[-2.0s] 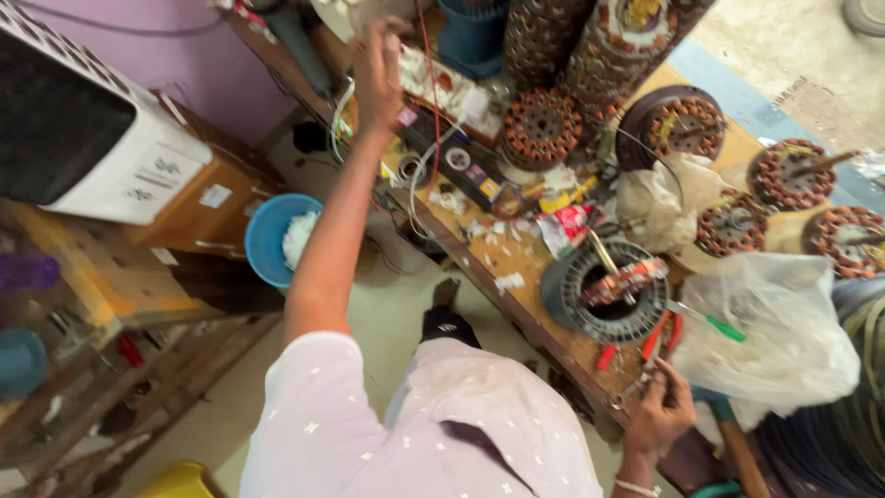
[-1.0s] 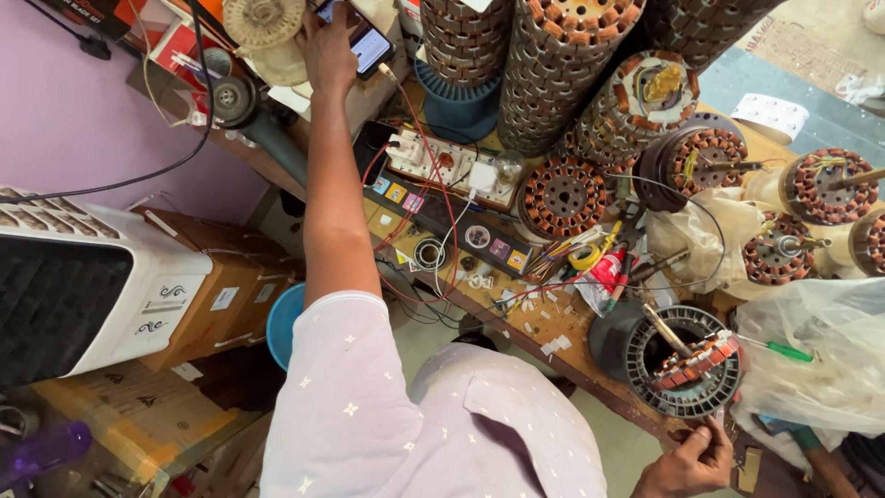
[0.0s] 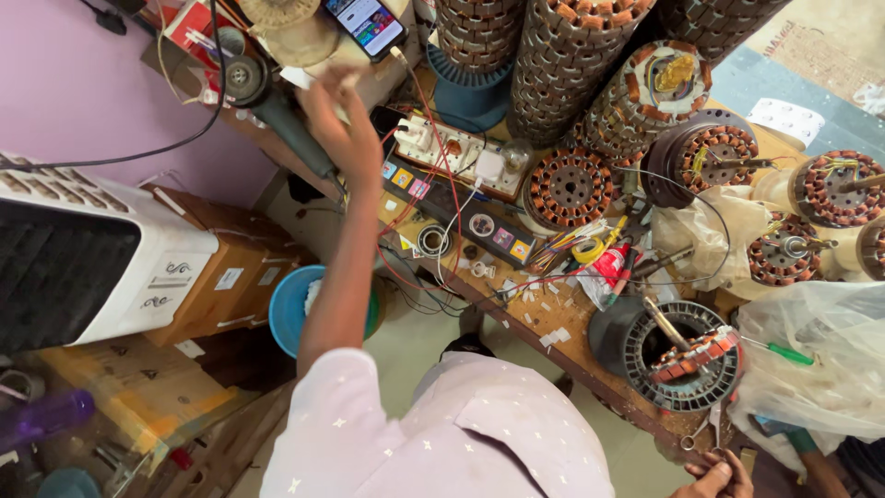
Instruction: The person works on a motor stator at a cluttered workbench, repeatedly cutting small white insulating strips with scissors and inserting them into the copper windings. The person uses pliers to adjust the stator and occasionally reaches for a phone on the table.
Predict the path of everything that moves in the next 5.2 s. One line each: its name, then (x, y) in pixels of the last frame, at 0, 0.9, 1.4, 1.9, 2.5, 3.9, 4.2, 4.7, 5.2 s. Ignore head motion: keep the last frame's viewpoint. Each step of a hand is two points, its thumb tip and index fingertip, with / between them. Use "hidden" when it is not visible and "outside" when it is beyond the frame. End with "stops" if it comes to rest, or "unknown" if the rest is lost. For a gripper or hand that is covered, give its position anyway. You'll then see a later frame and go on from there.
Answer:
metal scissors: (711, 425) (711, 425) (711, 425) (711, 425) (711, 425) outside outside outside outside
red-handled paintbrush: (708, 385) (708, 385) (822, 403) (820, 426) stops
small white insulating strip: hidden hidden hidden (740, 449) outside outside outside outside outside
left hand: (357, 93)/(354, 70) outside outside (705, 496)/(714, 487) outside outside outside outside outside
right hand: (733, 459)/(731, 450) (711, 409)/(724, 397) (774, 428)/(788, 416) (719, 476)/(742, 458) outside outside outside outside outside

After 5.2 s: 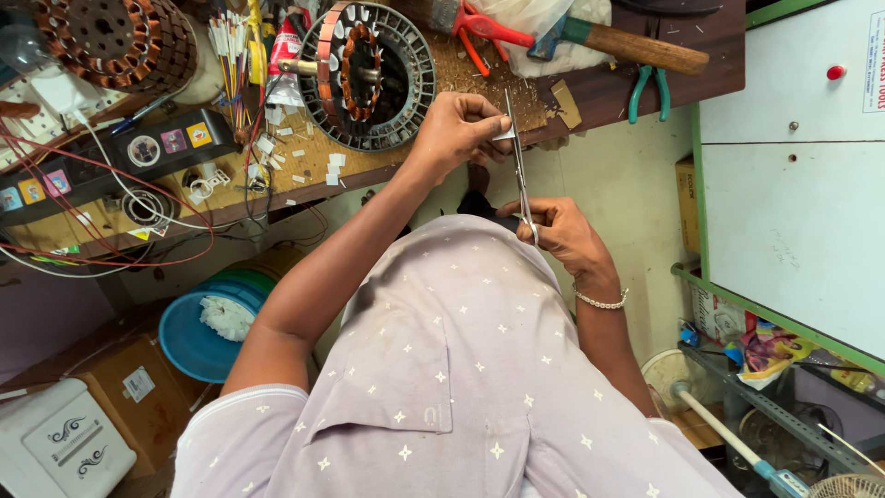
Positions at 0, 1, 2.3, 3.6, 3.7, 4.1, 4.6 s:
metal scissors: (520, 166) (522, 104) (505, 108) stops
copper-wound stator with shaft and white inserts: (348, 69) (348, 69) (348, 69) (352, 61) (348, 63) (358, 65) (356, 53)
small white insulating strip: (503, 130) (492, 140) (417, 153) (345, 76) hidden hidden hidden
left hand: (505, 120)/(504, 127) (481, 139)/(477, 136) (418, 159)/(416, 169) (356, 83)/(321, 60) (348, 74)/(325, 67) (340, 69)/(311, 50) (336, 58)/(322, 55)
right hand: (511, 235)/(504, 217) (530, 137)/(540, 120) (427, 164)/(429, 153) (453, 70)/(446, 60) (489, 79)/(484, 71) (443, 51)/(437, 39) (439, 29)/(437, 7)

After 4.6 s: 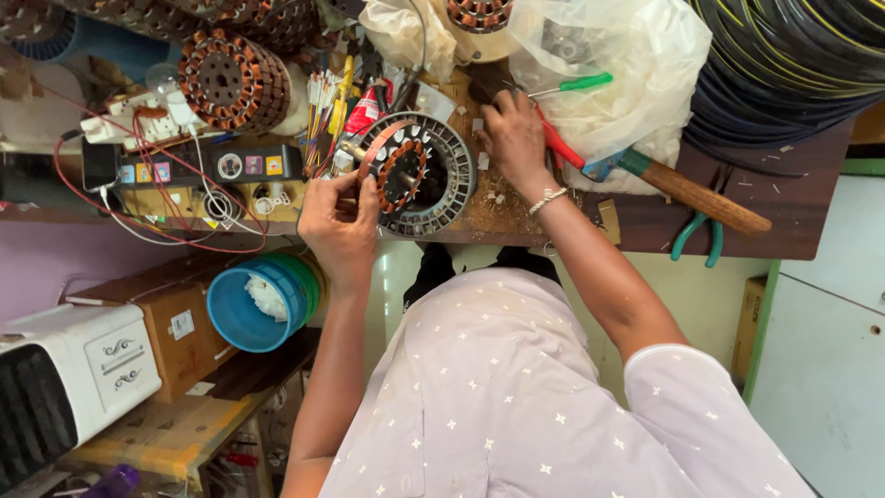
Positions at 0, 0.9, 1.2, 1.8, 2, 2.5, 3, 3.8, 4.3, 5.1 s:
metal scissors: (505, 260) (505, 260) (505, 260) (505, 260) (528, 254) (526, 272) (488, 352) (497, 349) (496, 343) (500, 296)
copper-wound stator with shaft and white inserts: (393, 169) (378, 197) stops
small white insulating strip: hidden hidden (510, 207) (522, 270) (501, 303) (491, 279) (508, 273) (511, 282) (508, 274) (497, 257)
left hand: (370, 181)/(358, 178) (343, 227)/(338, 210) (454, 299)/(457, 269) (500, 279)/(513, 274) (497, 300)/(507, 288) (488, 276)/(497, 268) (508, 269)/(509, 267) (511, 278)/(511, 277) (510, 271)/(507, 270) (491, 256)/(493, 251)
right hand: (485, 133)/(488, 115) (487, 135)/(491, 117) (518, 203)/(516, 189) (551, 273)/(552, 259) (539, 264)/(558, 250) (519, 286)/(534, 256) (479, 383)/(480, 328) (488, 379)/(487, 329) (487, 369)/(491, 334) (504, 306)/(509, 279)

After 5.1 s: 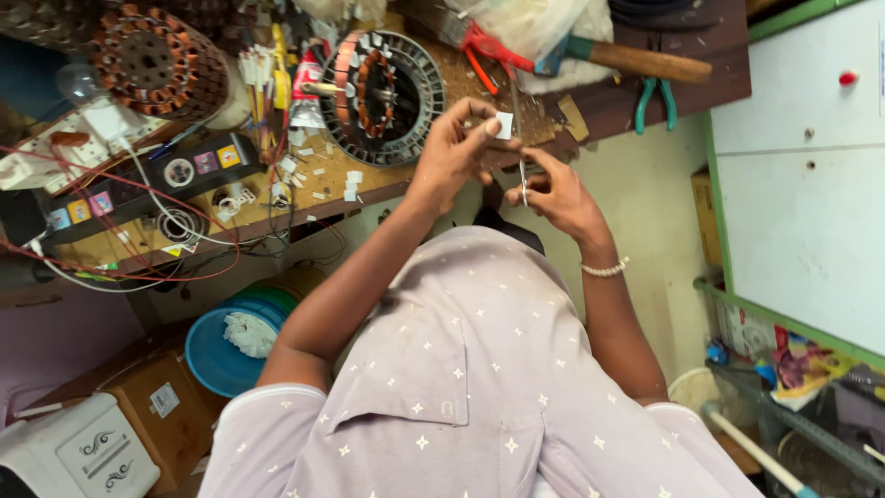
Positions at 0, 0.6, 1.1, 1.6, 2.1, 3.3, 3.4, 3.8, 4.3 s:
metal scissors: (520, 149) (457, 135) stops
copper-wound stator with shaft and white inserts: (364, 91) (364, 91) (364, 91) (364, 91) (382, 81) (394, 84) (393, 85) (384, 89) (369, 113)
small white insulating strip: (503, 126) (476, 167) (467, 168) (447, 160) (414, 121) hidden hidden hidden hidden
left hand: (498, 124)/(498, 123) (472, 165)/(473, 162) (461, 186)/(454, 160) (446, 166)/(432, 176) (391, 143)/(363, 119) (377, 97)/(357, 90) (373, 88)/(355, 84) (364, 74)/(347, 86) (311, 146)/(294, 129)
right hand: (519, 194)/(515, 169) (497, 146)/(488, 133) (474, 162)/(472, 158) (455, 173)/(455, 163) (424, 128)/(425, 125) (472, 126)/(464, 117) (492, 133)/(485, 124) (534, 114)/(525, 107) (458, 111)/(447, 78)

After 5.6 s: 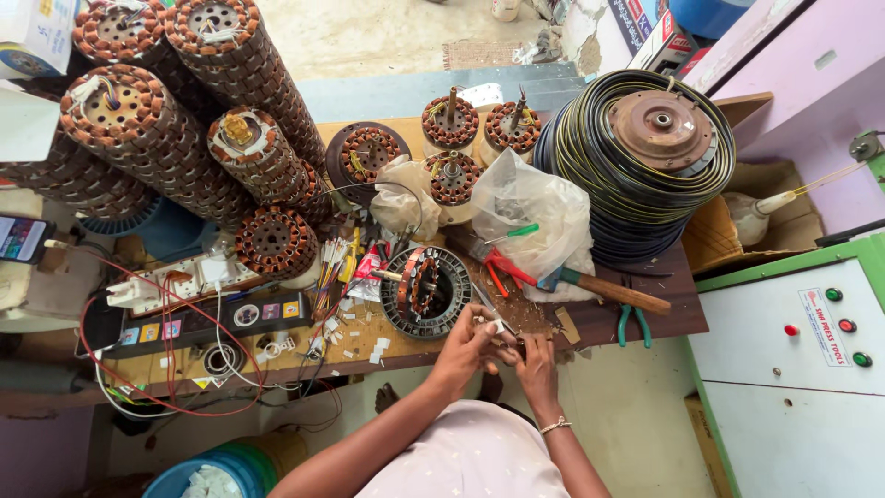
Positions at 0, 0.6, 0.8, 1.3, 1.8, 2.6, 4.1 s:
metal scissors: (492, 313) (493, 319) (490, 317) (533, 321) (545, 313) (532, 306) (509, 284)
small white insulating strip: (498, 326) (517, 355) (515, 351) (521, 311) (532, 286) (525, 282) (491, 324)
left hand: (493, 322)/(496, 317) (511, 353)/(517, 355) (509, 348)/(517, 348) (514, 308)/(520, 306) (528, 284)/(529, 281) (523, 275)/(523, 278) (487, 323)/(483, 323)
right hand: (515, 350)/(521, 335) (509, 351)/(513, 333) (510, 351)/(516, 328) (526, 358)/(522, 343) (528, 383)/(509, 349) (523, 375)/(512, 351) (526, 303)/(530, 286)

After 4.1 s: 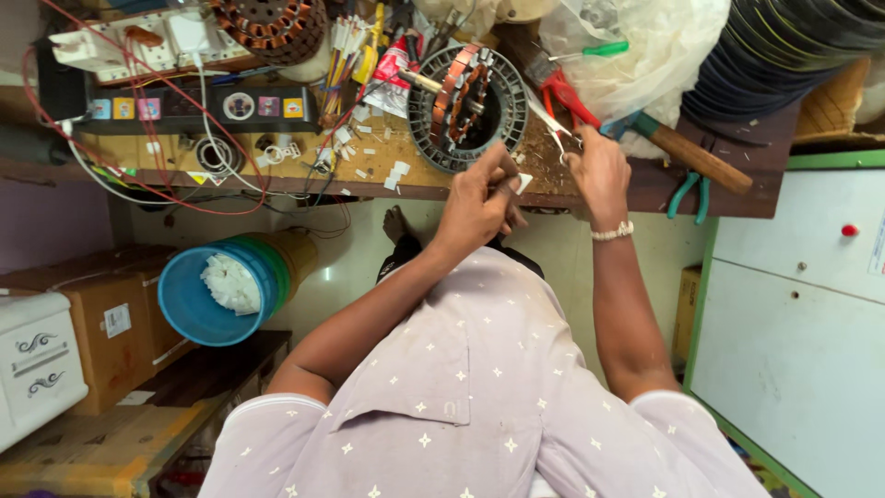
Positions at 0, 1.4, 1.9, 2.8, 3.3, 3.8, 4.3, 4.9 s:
metal scissors: (555, 129) (553, 148) stops
small white insulating strip: (523, 181) (505, 199) (457, 112) hidden hidden hidden hidden hidden
left hand: (517, 179)/(513, 177) (502, 204)/(492, 208) (451, 132)/(434, 101) (461, 96)/(442, 78) (451, 91)/(431, 101) (360, 21)/(363, 16) outside outside
right hand: (568, 155)/(579, 135) (509, 206)/(515, 201) (461, 110)/(467, 114) (517, 150)/(509, 147) (544, 171)/(535, 167) (555, 166)/(548, 161) (546, 179)/(540, 176) (555, 173)/(548, 170)

